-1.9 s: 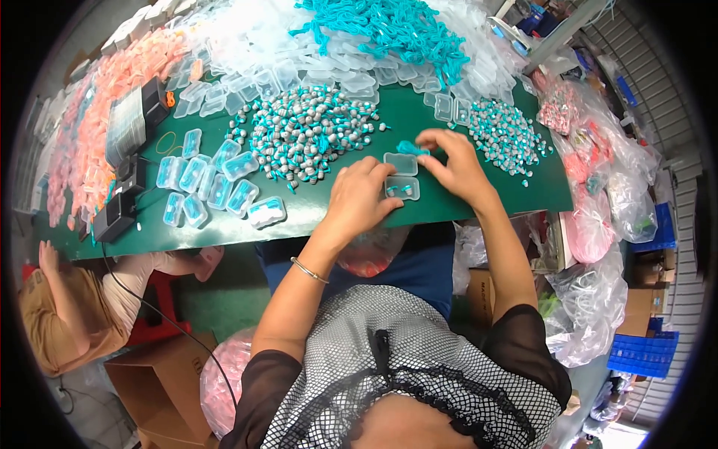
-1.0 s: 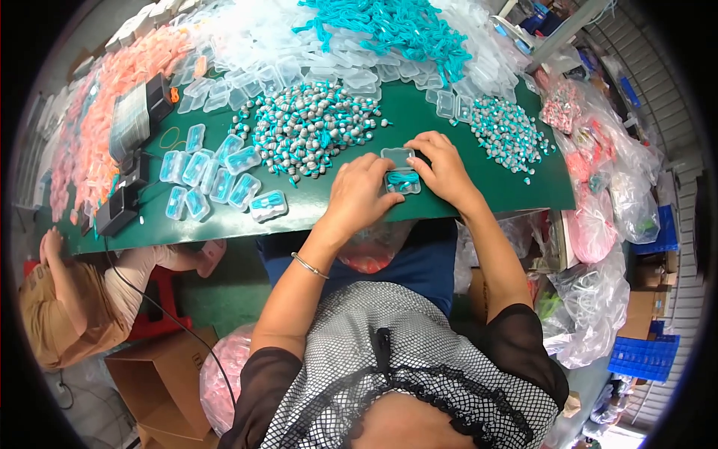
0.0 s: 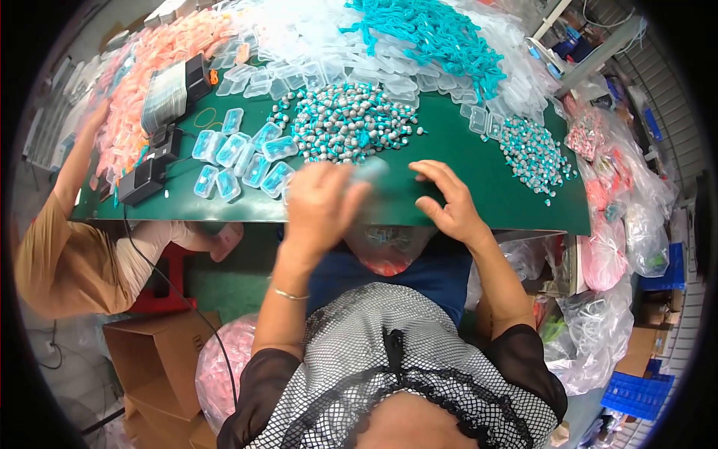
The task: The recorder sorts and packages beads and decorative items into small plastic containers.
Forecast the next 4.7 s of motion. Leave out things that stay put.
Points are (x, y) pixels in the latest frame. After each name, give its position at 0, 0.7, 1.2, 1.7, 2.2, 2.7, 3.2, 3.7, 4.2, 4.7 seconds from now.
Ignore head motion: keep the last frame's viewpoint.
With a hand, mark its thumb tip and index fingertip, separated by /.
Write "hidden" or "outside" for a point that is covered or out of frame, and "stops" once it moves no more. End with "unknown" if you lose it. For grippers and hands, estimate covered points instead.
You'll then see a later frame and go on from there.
clear plastic case: (368, 171) (252, 153) stops
clear plastic case: (486, 122) (479, 118) (448, 171) (452, 173) (446, 176) stops
teal cord bundle: hidden hidden hidden hidden hidden hidden hidden (478, 94) (474, 124) (438, 191)
left hand: (363, 185)/(350, 170) (261, 163)/(241, 148) (395, 151)/(398, 143) (407, 179)/(408, 177) (408, 183)/(405, 177) (423, 186)/(422, 179) (436, 193)/(434, 188) (437, 206)/(437, 181) stops
right hand: (417, 195)/(413, 172) (467, 127)/(473, 114) (462, 149)/(460, 143) (460, 154)/(458, 150) (447, 191)/(449, 187) (451, 189)/(455, 188) (448, 199)/(451, 194) (477, 100)/(477, 93) (483, 140)/(482, 129) (456, 194)/(452, 185)

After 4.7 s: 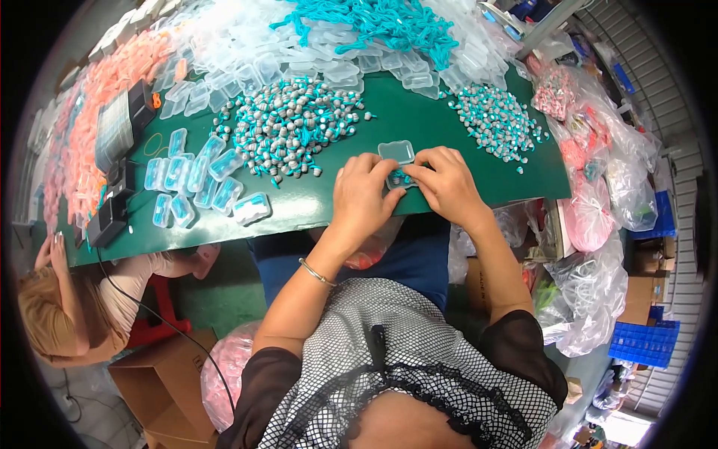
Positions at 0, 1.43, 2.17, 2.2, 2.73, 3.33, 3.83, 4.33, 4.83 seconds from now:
clear plastic case: (398, 166) (377, 191) (346, 191) (347, 190) (349, 192) (356, 195) (349, 201) (373, 190) (369, 196)
left hand: (397, 192)/(394, 163) (373, 206)/(369, 186) outside outside outside outside (212, 354)/(180, 366) (273, 213)/(247, 180) (283, 218)/(264, 193)
right hand: (418, 177)/(412, 169) (390, 200)/(382, 170) (346, 209)/(348, 182) (347, 208)/(348, 182) (350, 212)/(352, 183) (361, 215)/(360, 185) (359, 216)/(354, 187) (376, 206)/(373, 179) (372, 211)/(367, 183)

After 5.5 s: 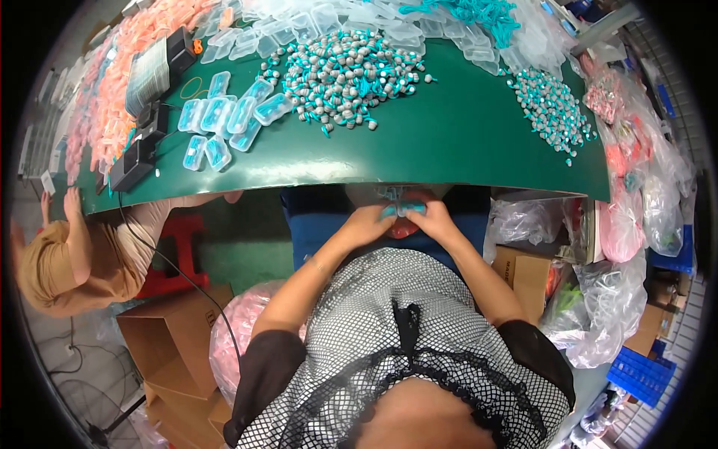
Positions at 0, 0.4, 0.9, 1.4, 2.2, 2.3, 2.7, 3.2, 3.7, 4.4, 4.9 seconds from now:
bunch of filled plastic cases: hidden hidden hidden hidden (247, 144) (246, 143) (245, 148) (366, 237) hidden hidden hidden
bunch of filled plastic cases: hidden hidden hidden hidden hidden hidden hidden (248, 100) (248, 100) (251, 89) (262, 116)
left hand: (393, 220)/(392, 208) (395, 214)/(386, 205) (386, 199)/(384, 192) (279, 201)/(260, 174) (242, 157)/(223, 125) (240, 158)/(224, 124) (238, 158)/(232, 126) (246, 126)/(224, 115) (252, 114)/(222, 104) (252, 99)/(223, 96) (250, 129)/(237, 121)
right hand: (406, 217)/(402, 200) (386, 213)/(384, 208) (397, 205)/(394, 201) (399, 241)/(383, 230) (261, 144)/(231, 124) (260, 144)/(234, 126) (251, 144)/(247, 131) (358, 246)/(350, 224) (388, 213)/(386, 208) (408, 208)/(405, 199) (339, 192)/(327, 172)

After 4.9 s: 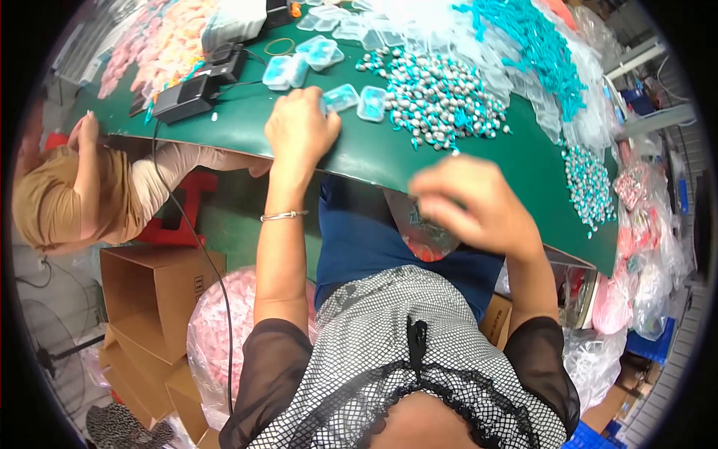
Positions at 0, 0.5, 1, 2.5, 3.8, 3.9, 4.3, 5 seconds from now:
bunch of filled plastic cases: (346, 101) (365, 92) (326, 102) hidden hidden hidden hidden hidden
bunch of filled plastic cases: (285, 72) (285, 72) (285, 72) (285, 72) (317, 87) (317, 91) (381, 232) hidden
bunch of filled plastic cases: (320, 53) (320, 53) (320, 53) (320, 53) (330, 48) (342, 48) (440, 247) hidden
left hand: (331, 109)/(320, 95) (346, 109)/(342, 86) (327, 111)/(320, 94) (371, 181)/(371, 151) (326, 99)/(314, 82) (324, 103)/(312, 86) (378, 245)/(382, 214) (421, 239)/(414, 231)
right hand: (424, 201)/(418, 179) (380, 114)/(357, 74) (348, 102)/(332, 87) (424, 253)/(412, 240) (344, 64)/(320, 42) (350, 68)/(328, 40) (435, 262)/(424, 233) (415, 239)/(416, 229)

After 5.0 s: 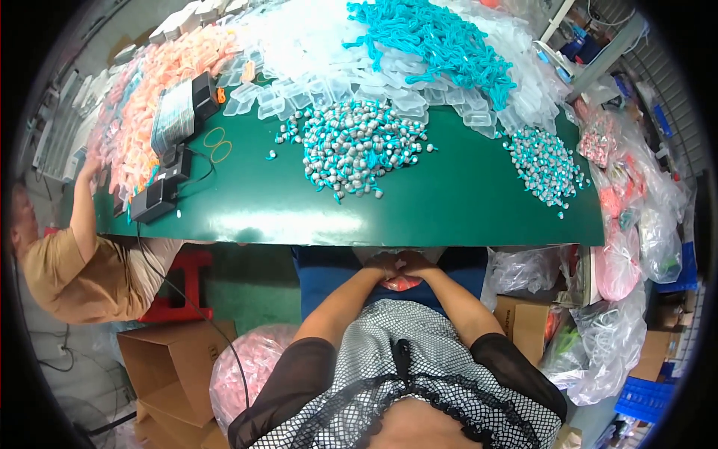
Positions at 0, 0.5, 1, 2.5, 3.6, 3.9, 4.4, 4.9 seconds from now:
clear plastic case: hidden hidden (442, 124) (452, 180) (446, 186) (446, 187) (447, 189) (452, 196)
teal cord bundle: hidden hidden hidden hidden (470, 129) (444, 190) (446, 197) (450, 202)
left hand: (402, 269)/(396, 263) (397, 273)/(404, 261) (370, 197)/(368, 185) (444, 196)/(442, 188) (438, 212)/(437, 185) (439, 213)/(436, 186) (438, 213)/(435, 185) (440, 215)/(442, 164)
right hand: (398, 271)/(397, 261) (433, 169)/(426, 153) (453, 144)/(456, 138) (455, 197)/(461, 192) (471, 138)/(473, 127) (454, 195)/(455, 183) (458, 195)/(456, 182) (465, 188)/(464, 173)

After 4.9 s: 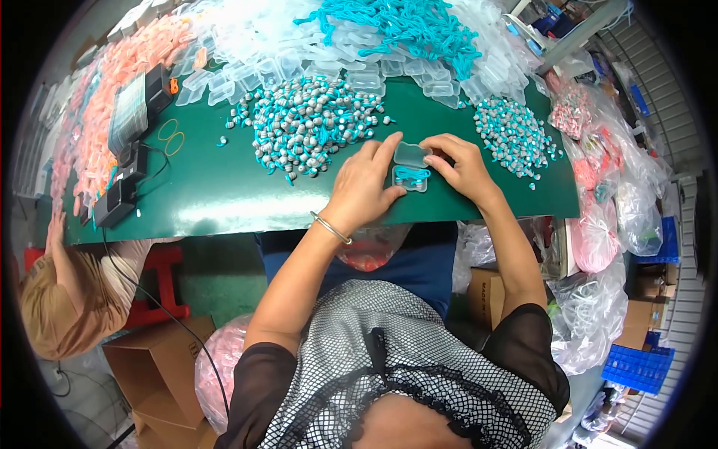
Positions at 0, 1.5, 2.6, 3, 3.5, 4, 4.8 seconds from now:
clear plastic case: (411, 169) (405, 182) (377, 194) (377, 194) hidden hidden hidden
clear plastic case: hidden hidden (426, 160) (426, 160) (425, 156) (428, 162) (411, 166)
teal cord bundle: hidden hidden hidden hidden hidden (459, 67) (410, 170)
left hand: (400, 191)/(399, 137) (394, 191)/(392, 175) (385, 124)/(388, 123) (410, 155)/(412, 144) (418, 175)/(415, 167) (416, 183)/(418, 158) (404, 193)/(398, 163)
right hand: (426, 160)/(424, 145) (413, 185)/(408, 167) (474, 116)/(471, 110) (468, 110)/(464, 104) (431, 175)/(433, 169) (455, 76)/(466, 67) (429, 171)/(424, 163)

